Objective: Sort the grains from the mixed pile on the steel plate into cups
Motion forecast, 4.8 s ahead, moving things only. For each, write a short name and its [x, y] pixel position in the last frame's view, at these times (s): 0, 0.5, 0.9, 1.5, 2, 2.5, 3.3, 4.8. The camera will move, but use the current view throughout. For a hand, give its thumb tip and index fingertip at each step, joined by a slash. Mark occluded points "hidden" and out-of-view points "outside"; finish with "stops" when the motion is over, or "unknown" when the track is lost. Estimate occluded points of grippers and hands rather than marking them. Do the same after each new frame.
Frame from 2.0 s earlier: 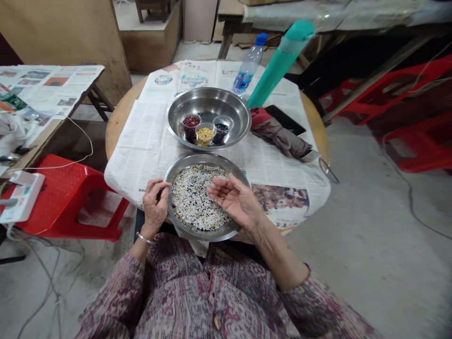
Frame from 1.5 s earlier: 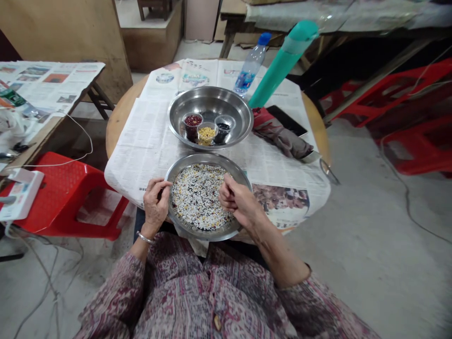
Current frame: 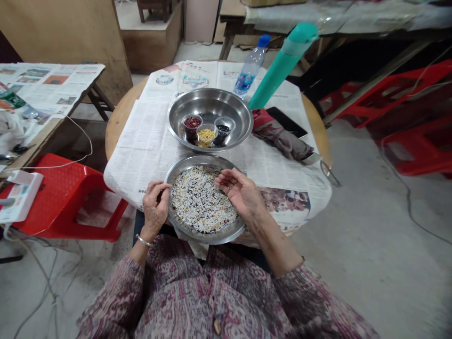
left hand: [166, 189]/[172, 188] [166, 189]/[172, 188] [166, 189]/[172, 187] [167, 190]/[170, 187] [208, 201]/[209, 183] [189, 195]/[202, 196] [219, 197]/[220, 197] [199, 211]/[202, 208]
right hand: [231, 167]/[228, 172] [221, 172]/[219, 176] [220, 173]/[219, 177] [227, 179]/[222, 184] [231, 185]/[229, 200] [260, 173]/[237, 178] [260, 185]/[225, 183] [239, 204]/[234, 201]

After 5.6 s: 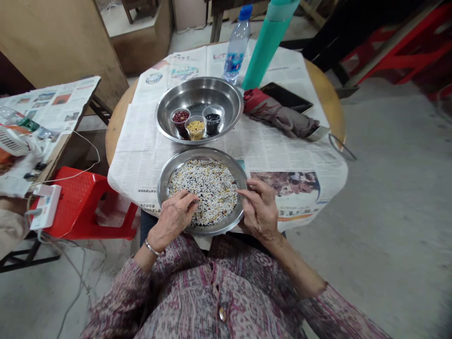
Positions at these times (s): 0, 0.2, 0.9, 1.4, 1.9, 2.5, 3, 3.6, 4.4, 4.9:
left hand: [197, 204]/[199, 201] [197, 203]/[199, 201] [207, 217]/[203, 209] [207, 225]/[203, 216] [198, 213]/[201, 205] [192, 197]/[197, 196] [190, 186]/[193, 178] [192, 186]/[197, 179] stops
right hand: [245, 200]/[236, 192] [245, 199]/[235, 191] [240, 204]/[234, 198] [225, 233]/[228, 208] [226, 220]/[226, 208] [226, 216]/[225, 207] stops

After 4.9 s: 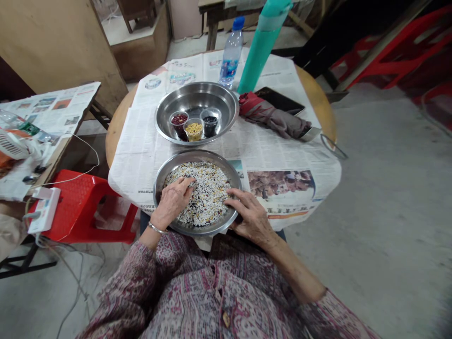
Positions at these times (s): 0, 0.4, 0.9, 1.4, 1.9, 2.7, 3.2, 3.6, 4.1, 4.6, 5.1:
pinch of small yellow grains: hidden hidden hidden hidden hidden hidden hidden [204, 184] [199, 180] [189, 176] [190, 125]
left hand: [191, 189]/[195, 181] [188, 184]/[193, 181] [184, 185]/[188, 186] [194, 181]/[200, 183] [199, 207]/[197, 209] [200, 187]/[201, 187] [202, 186]/[203, 188] [200, 186]/[201, 190] [198, 184]/[202, 183] [190, 175]/[186, 175] [191, 128]/[192, 126]

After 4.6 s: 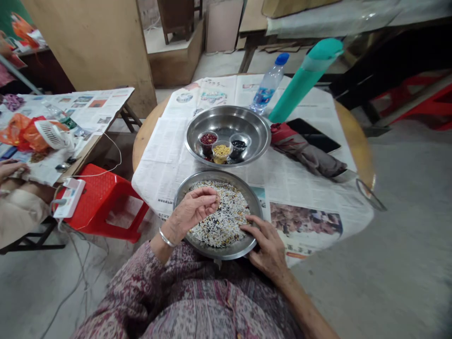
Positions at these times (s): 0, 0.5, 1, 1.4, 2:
pinch of small yellow grains: [217, 199] [224, 148] [225, 140] hidden hidden
left hand: [218, 198]/[213, 196] [224, 151]/[226, 150] [221, 135]/[227, 138] [200, 197]/[206, 195] [179, 208]/[185, 198]
right hand: [246, 238]/[239, 227] [249, 239]/[240, 227] [250, 237]/[241, 226] [248, 237]/[241, 226] [261, 238]/[242, 224]

